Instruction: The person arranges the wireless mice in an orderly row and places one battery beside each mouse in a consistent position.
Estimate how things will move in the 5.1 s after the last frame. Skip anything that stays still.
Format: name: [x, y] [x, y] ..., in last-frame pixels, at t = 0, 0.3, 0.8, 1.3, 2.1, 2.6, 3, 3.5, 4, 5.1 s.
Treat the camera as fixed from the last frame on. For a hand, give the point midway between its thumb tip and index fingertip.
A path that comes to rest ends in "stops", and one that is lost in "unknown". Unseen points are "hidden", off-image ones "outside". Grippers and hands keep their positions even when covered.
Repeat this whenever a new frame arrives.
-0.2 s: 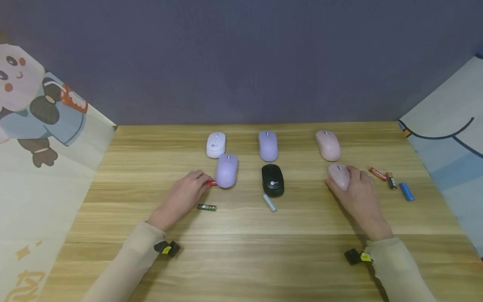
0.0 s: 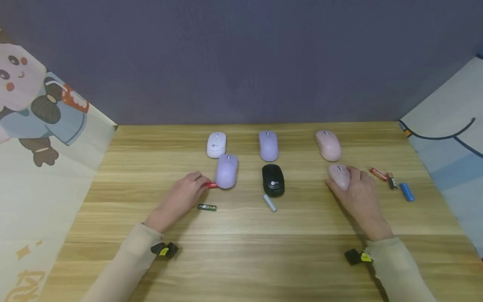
red battery: [211, 185] [204, 190] [195, 198] stops
purple wireless mouse: [227, 171] [227, 171] [227, 171] [227, 171] [229, 174] [220, 177] [215, 178] stops
left hand: [211, 187] [203, 191] [195, 199] [209, 183] [234, 177] [225, 181] [219, 181] [218, 181] [217, 181] [212, 187]

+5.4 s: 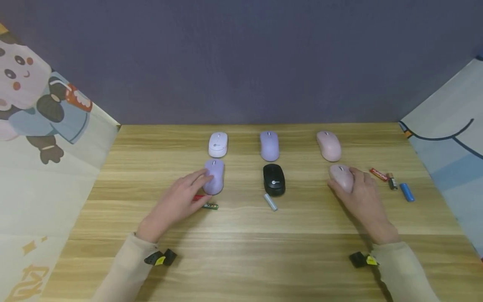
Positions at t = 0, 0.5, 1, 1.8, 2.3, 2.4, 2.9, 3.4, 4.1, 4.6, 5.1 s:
red and white battery: [378, 174] [378, 174] [378, 174] [376, 173] [373, 171] [372, 168] [365, 160] [356, 156] [350, 149] stops
right hand: [347, 176] [365, 170] [381, 173] [380, 174] [380, 171] [379, 169] [370, 161] [360, 157] [353, 151] stops

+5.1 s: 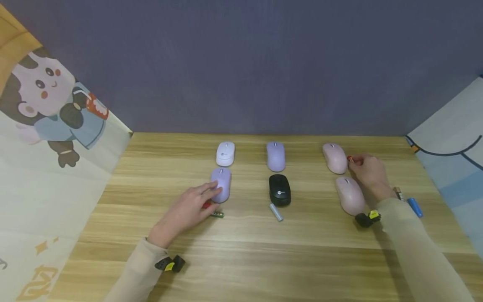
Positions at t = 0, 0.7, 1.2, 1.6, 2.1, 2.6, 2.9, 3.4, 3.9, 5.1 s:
right hand: [356, 162] [356, 162] [356, 162] [356, 162] [357, 163] [368, 172] [379, 178] [390, 186] [398, 192] [414, 199]

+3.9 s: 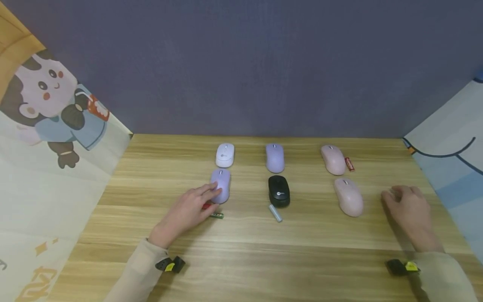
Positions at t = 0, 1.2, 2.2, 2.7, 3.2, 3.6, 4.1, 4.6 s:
black and copper battery: [398, 193] [398, 193] [410, 200] [403, 197] [387, 182] [366, 171] [342, 162] [320, 159]
right hand: [395, 192] [411, 200] [424, 209] [414, 200] [396, 185] [375, 173] [349, 164] [326, 159]

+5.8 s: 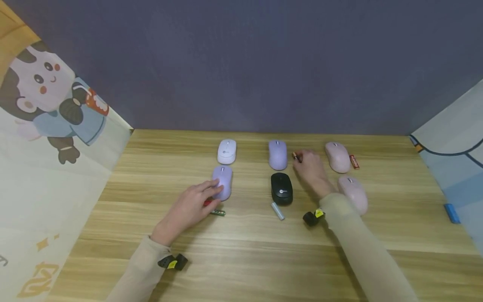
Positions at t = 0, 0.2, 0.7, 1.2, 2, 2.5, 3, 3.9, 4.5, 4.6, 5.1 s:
right hand: [300, 157] [297, 157] [296, 157] [296, 157] [296, 157] [297, 158] [300, 159] [326, 168] [382, 176] [392, 178] [439, 198]

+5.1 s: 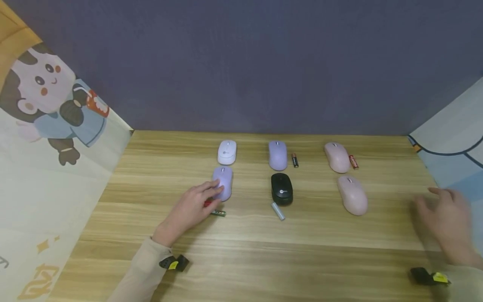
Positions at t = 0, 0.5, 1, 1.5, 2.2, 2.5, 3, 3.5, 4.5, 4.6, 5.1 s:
bright blue battery: [448, 209] [446, 207] [445, 209] [436, 205] [394, 180] [372, 170] [350, 164] [332, 175] [304, 186] stops
right hand: [437, 197] [452, 204] [456, 211] [446, 206] [399, 179] [375, 167] [350, 162] [331, 175] [305, 185] stops

